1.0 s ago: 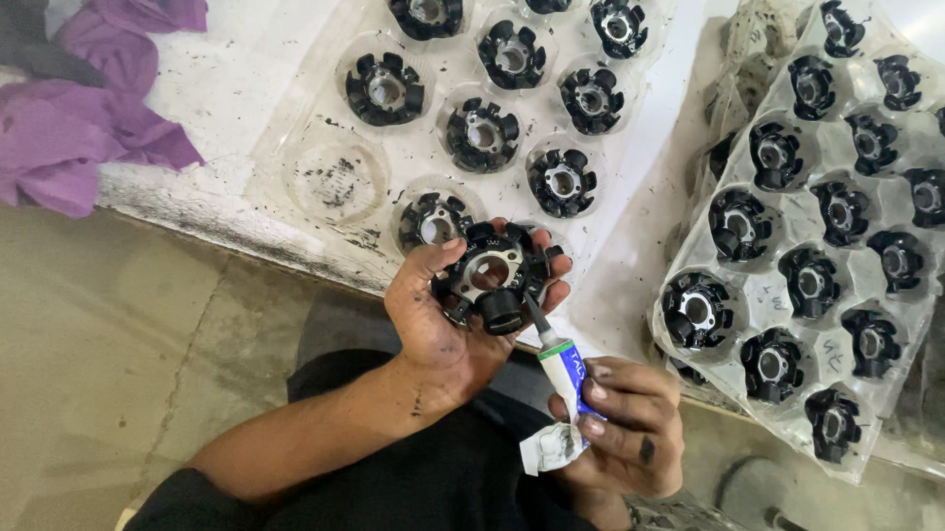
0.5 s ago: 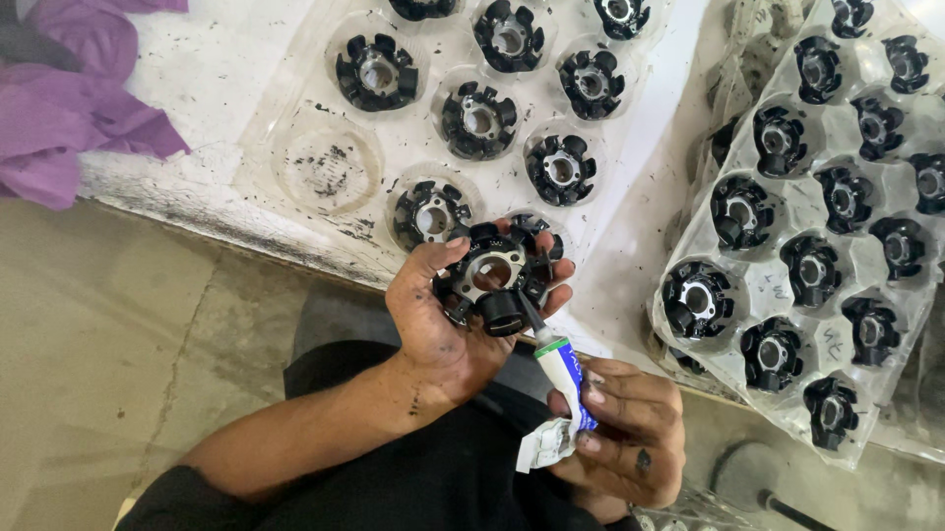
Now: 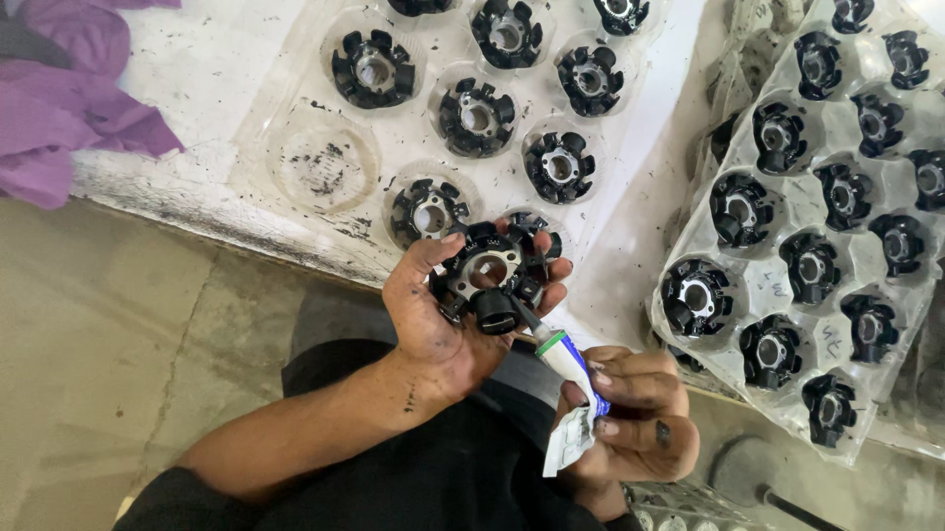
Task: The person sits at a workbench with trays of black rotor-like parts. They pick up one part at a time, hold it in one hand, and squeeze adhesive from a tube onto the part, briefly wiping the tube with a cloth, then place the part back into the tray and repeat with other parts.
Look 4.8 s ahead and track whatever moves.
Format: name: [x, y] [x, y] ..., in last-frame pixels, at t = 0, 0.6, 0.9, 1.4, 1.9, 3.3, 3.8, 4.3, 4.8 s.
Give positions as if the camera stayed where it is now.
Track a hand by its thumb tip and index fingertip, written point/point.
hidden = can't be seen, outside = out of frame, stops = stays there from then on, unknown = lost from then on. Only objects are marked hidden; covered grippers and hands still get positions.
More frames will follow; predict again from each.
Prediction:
adhesive tube: [570, 375] [589, 327] [577, 323] [587, 305] [588, 344] [587, 369] [619, 357] [598, 356] [578, 381]
black rotor-like part: [490, 274] [322, 160] [334, 162] stops
black rotor-like part: [372, 69] [372, 69] [372, 69] [390, 104] [415, 187] [469, 246] [457, 256] [468, 262] [476, 281]
left hand: [453, 231]/[509, 225] [312, 115]/[312, 108] [345, 110]/[345, 99] [389, 136]/[372, 116] [409, 210]/[442, 138] [505, 292]/[530, 231] [432, 237]/[482, 183] [438, 226]/[492, 195] [457, 239]/[512, 217]
right hand: [572, 385]/[617, 418] [603, 328]/[624, 321] [593, 317]/[616, 320] [607, 303]/[620, 294] [598, 353]/[656, 384] [596, 386]/[645, 435] [637, 373]/[692, 403] [583, 354]/[638, 390] [559, 391]/[607, 434]

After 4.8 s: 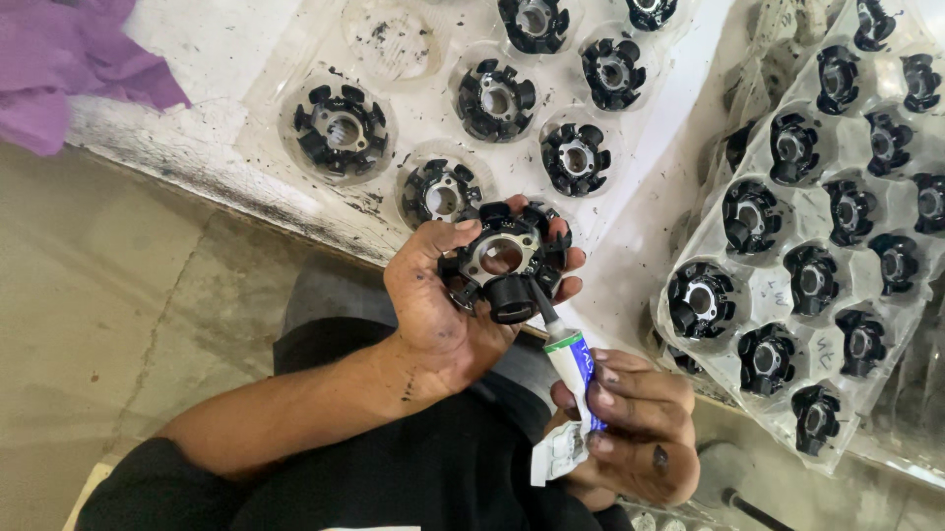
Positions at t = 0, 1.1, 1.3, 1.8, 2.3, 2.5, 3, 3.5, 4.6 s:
adhesive tube: [574, 375] [643, 351] [625, 332] [608, 318] [612, 325] [610, 329] [591, 370] [591, 370] [611, 363]
black rotor-like part: [503, 260] [391, 47] [399, 25] [399, 36] stops
black rotor-like part: [495, 100] [495, 100] [495, 100] [495, 100] [511, 168] [483, 189] [526, 261] [528, 261] [517, 250]
left hand: [466, 221]/[522, 204] outside/[391, 3] outside [495, 136]/[479, 104] [506, 194]/[500, 115] [447, 178]/[499, 123] [531, 290]/[567, 233] [530, 290]/[570, 239] [471, 214]/[535, 191]
right hand: [554, 383]/[599, 429] [665, 358]/[687, 370] [652, 338]/[660, 329] [617, 320]/[632, 311] [613, 333]/[640, 339] [613, 338]/[640, 358] [593, 379]/[631, 420] [590, 383]/[648, 434] [621, 367]/[661, 403]

